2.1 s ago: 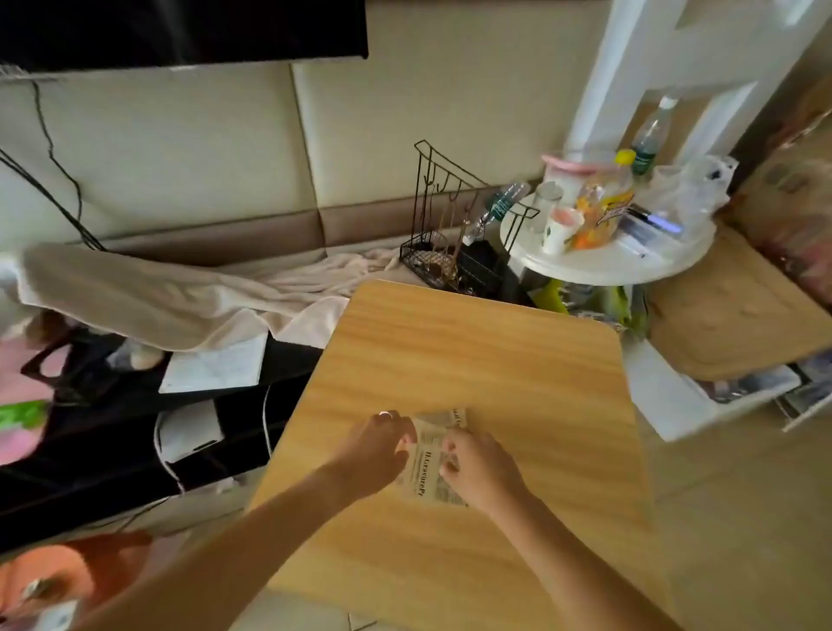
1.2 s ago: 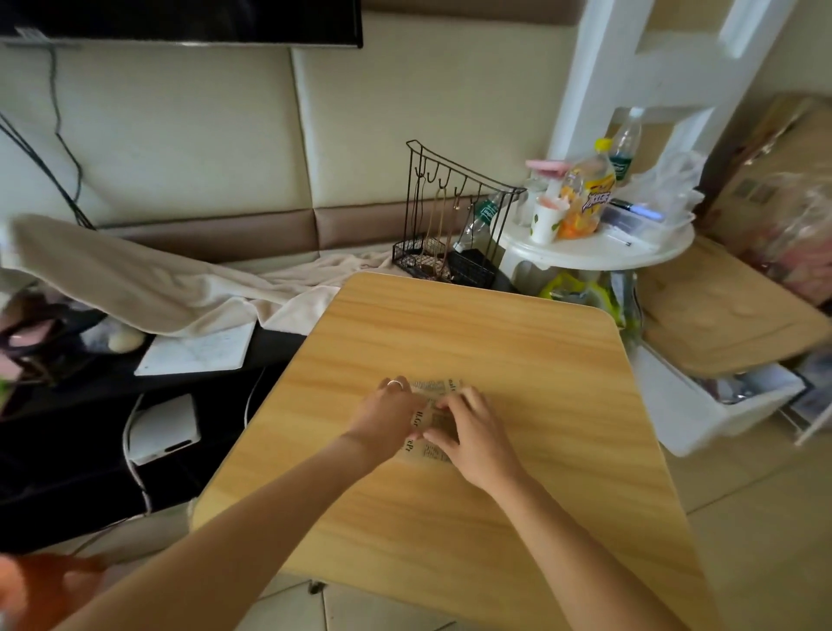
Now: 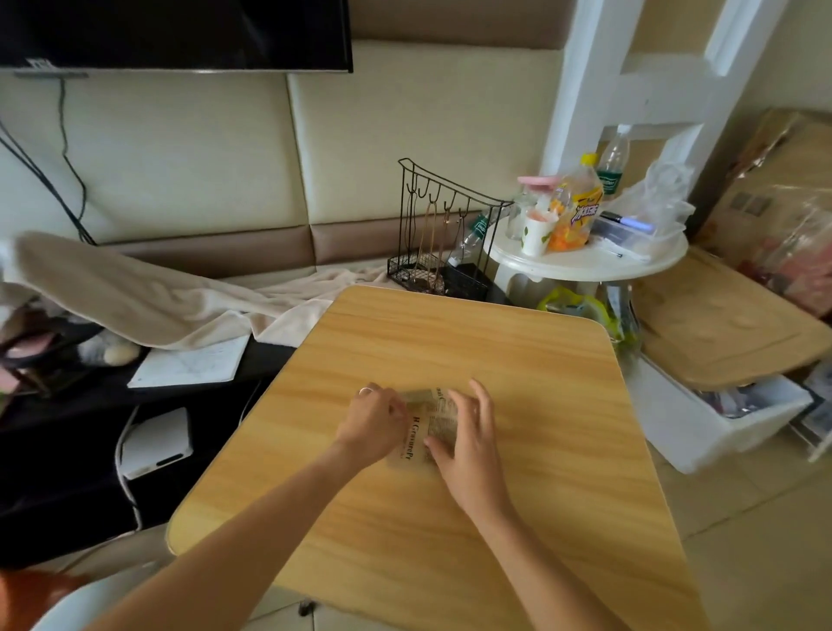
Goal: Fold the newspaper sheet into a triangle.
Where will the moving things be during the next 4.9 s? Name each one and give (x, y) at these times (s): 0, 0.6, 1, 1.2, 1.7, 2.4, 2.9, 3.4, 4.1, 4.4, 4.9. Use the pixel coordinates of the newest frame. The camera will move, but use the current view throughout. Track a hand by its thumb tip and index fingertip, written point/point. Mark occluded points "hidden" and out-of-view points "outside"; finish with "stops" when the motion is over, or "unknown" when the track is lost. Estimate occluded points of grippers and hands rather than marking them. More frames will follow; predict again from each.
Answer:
small brown newspaper-print sheet: (425, 425) (436, 419) (431, 404) (433, 399) (425, 391) (441, 385) (441, 378) (442, 386) (443, 396) stops
left hand: (402, 419)/(405, 416) (418, 405)/(430, 396) (409, 398)/(419, 388) (426, 406)/(427, 400) (412, 389)/(422, 383) (428, 388)/(429, 380) (429, 391)/(428, 392) (428, 396)/(434, 389) (431, 395)/(432, 390) (434, 395)/(433, 377) (428, 395)/(429, 385)
right hand: (427, 438)/(447, 395) (458, 414)/(456, 405) (456, 403)/(451, 402) (453, 401)/(451, 396) (450, 407)/(443, 398) (461, 392)/(458, 384) (450, 392)/(454, 397) (441, 387)/(450, 400) (448, 385)/(455, 396) (455, 383)/(465, 398) (456, 385)/(464, 401)

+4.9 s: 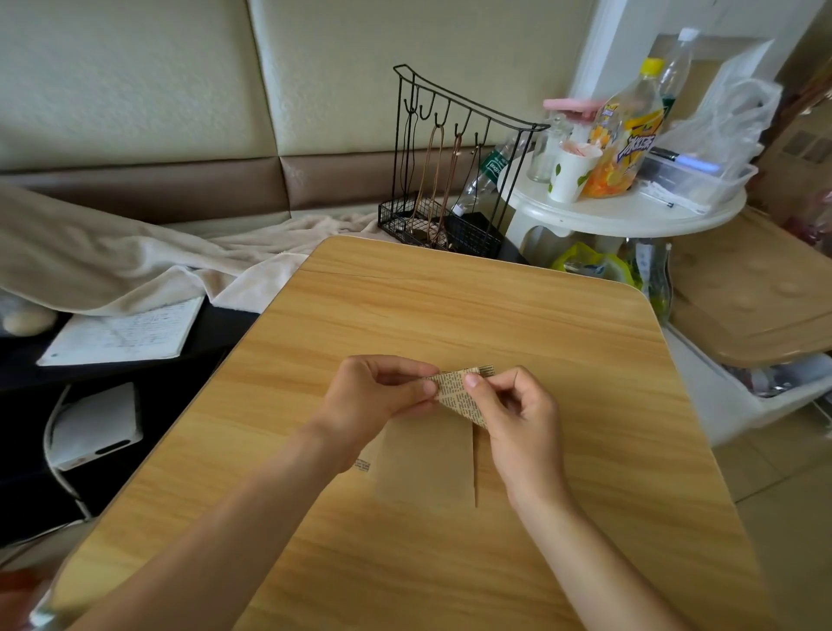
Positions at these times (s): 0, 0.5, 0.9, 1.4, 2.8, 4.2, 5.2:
small brown newspaper-print sheet: (456, 393) (457, 392) (460, 397) (454, 393) (456, 401) (445, 408) (442, 401)
left hand: (433, 392)/(434, 378) (432, 391)/(436, 377) (432, 388)/(431, 378) (420, 380)/(422, 375) (436, 380)/(441, 375) (436, 396)/(437, 396) (441, 393)/(435, 394)
right hand: (470, 376)/(481, 400) (469, 376)/(489, 373) (469, 377)/(468, 382) (470, 375)/(469, 376) (465, 380)/(460, 381) (453, 385)/(470, 409) (445, 393)/(448, 401)

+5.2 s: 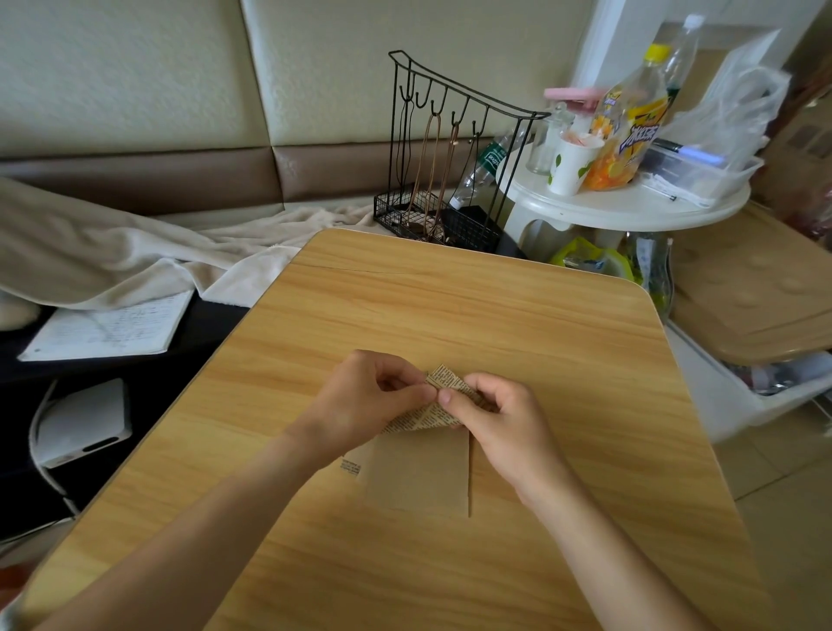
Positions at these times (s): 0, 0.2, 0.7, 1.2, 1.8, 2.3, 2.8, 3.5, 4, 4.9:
small brown newspaper-print sheet: (435, 399) (433, 395) (442, 387) (444, 383) (440, 403) (442, 404) (442, 402) (447, 396) (440, 397) (447, 385)
left hand: (434, 391)/(429, 392) (428, 383)/(423, 389) (436, 405)/(424, 404) (416, 400)/(413, 396) (427, 383)/(430, 386) (431, 386)/(433, 385) (430, 386)/(433, 388) (421, 402)/(416, 398) (397, 402)/(408, 396) (423, 392)/(420, 399)
right hand: (439, 391)/(442, 399) (443, 384)/(448, 394) (455, 384)/(454, 389) (459, 380)/(460, 390) (453, 374)/(448, 388) (452, 378)/(451, 395) (454, 376)/(455, 392) (466, 374)/(470, 399) (461, 376)/(461, 398) (454, 383)/(453, 395)

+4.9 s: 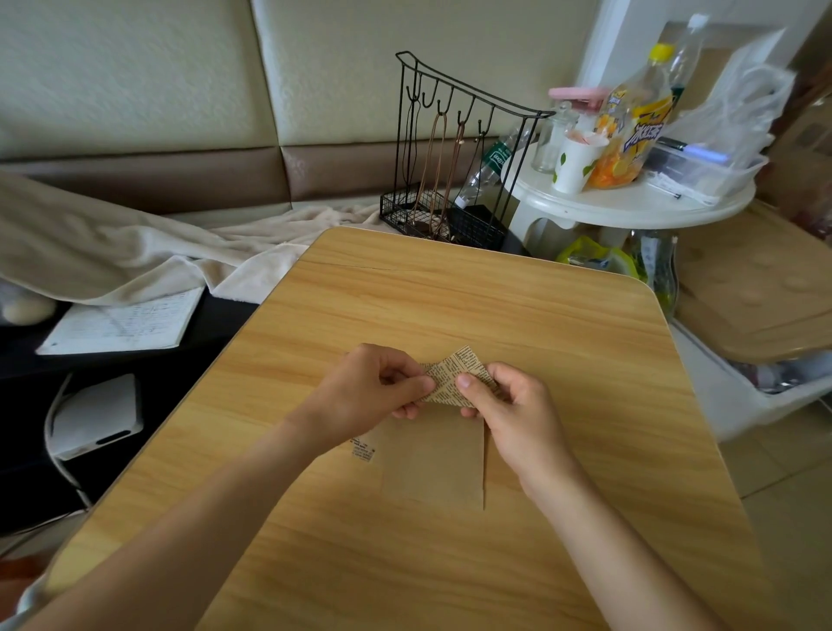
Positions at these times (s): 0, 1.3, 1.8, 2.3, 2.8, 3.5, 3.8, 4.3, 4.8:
small brown newspaper-print sheet: (454, 377) (436, 381) (440, 395) (435, 402) (424, 395) (425, 405) (428, 402) (425, 410) (411, 381)
left hand: (430, 384)/(427, 391) (429, 384)/(436, 376) (433, 377)/(434, 375) (434, 386)/(435, 382) (427, 378)/(425, 367) (435, 382)/(432, 384) (436, 376)/(435, 378) (437, 372)/(440, 379) (416, 338)/(413, 345)
right hand: (460, 376)/(460, 388) (454, 377)/(452, 365) (450, 375)/(448, 390) (462, 367)/(465, 390) (464, 368)/(462, 384) (472, 363)/(460, 387) (449, 372)/(452, 404) (438, 387)/(441, 414) (429, 395)/(432, 416)

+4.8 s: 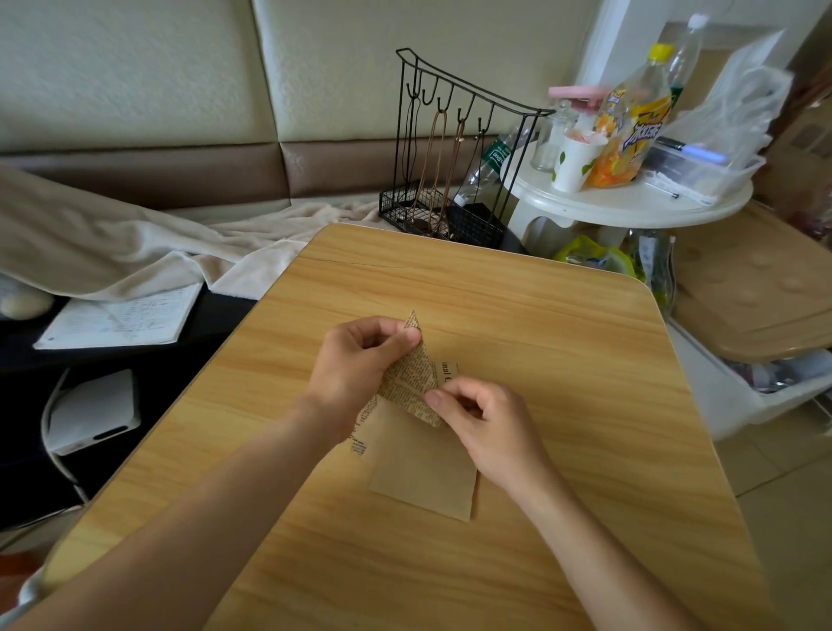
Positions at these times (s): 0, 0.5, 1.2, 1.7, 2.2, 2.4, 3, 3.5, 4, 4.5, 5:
small brown newspaper-print sheet: (410, 377) (421, 368) (434, 361) (448, 368) (450, 388) (451, 389) (447, 396) (443, 393) (449, 391) stops
left hand: (416, 334)/(412, 341) (416, 340)/(414, 340) (431, 364)/(417, 348) (408, 353)/(410, 358) (413, 351)/(419, 364) (425, 359)/(426, 364) (424, 370)/(435, 361) (428, 372)/(429, 359) (426, 367)/(425, 366) (432, 372)/(426, 379) (423, 363)/(426, 370)
right hand: (428, 391)/(431, 412) (442, 392)/(450, 412) (452, 371)/(461, 356) (463, 374)/(471, 390) (458, 367)/(467, 393) (458, 367)/(465, 390) (455, 374)/(450, 365) (451, 374)/(458, 362) (455, 370)/(456, 378) stops

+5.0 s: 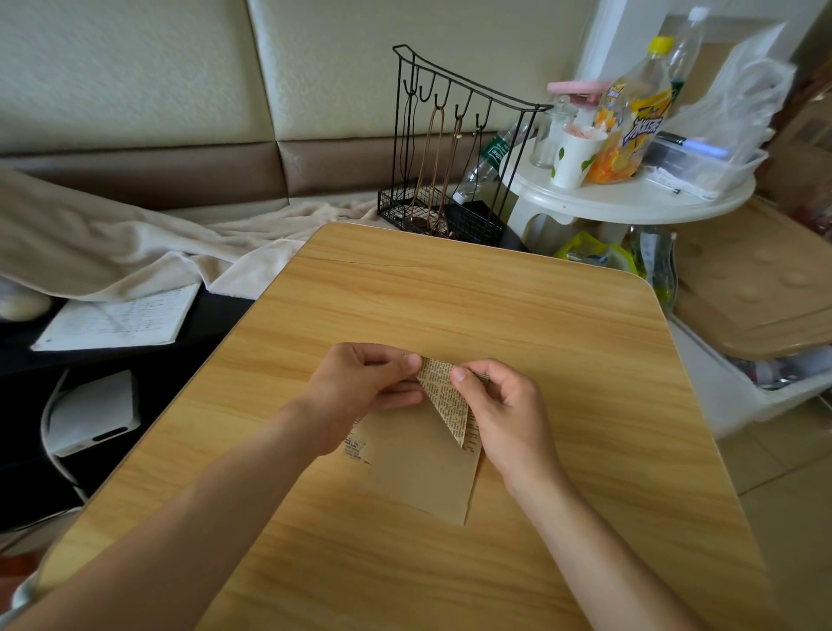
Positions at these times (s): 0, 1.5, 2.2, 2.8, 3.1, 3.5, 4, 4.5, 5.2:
small brown newspaper-print sheet: (447, 396) (433, 406) (422, 416) (421, 413) (427, 397) (427, 395) (424, 403) (425, 393) (426, 381)
left hand: (421, 362)/(423, 369) (426, 362)/(427, 368) (447, 385)/(442, 386) (441, 382)/(438, 385) (417, 373)/(416, 376) (400, 370)/(400, 373) (423, 363)/(415, 351) (432, 379)/(431, 376) (412, 367)/(422, 358)
right hand: (455, 368)/(449, 376) (445, 380)/(445, 392) (456, 368)/(451, 376) (448, 375)/(447, 386) (461, 368)/(459, 381) (464, 367)/(464, 380) (442, 381)/(438, 391) (445, 373)/(446, 383) (461, 374)/(457, 368)

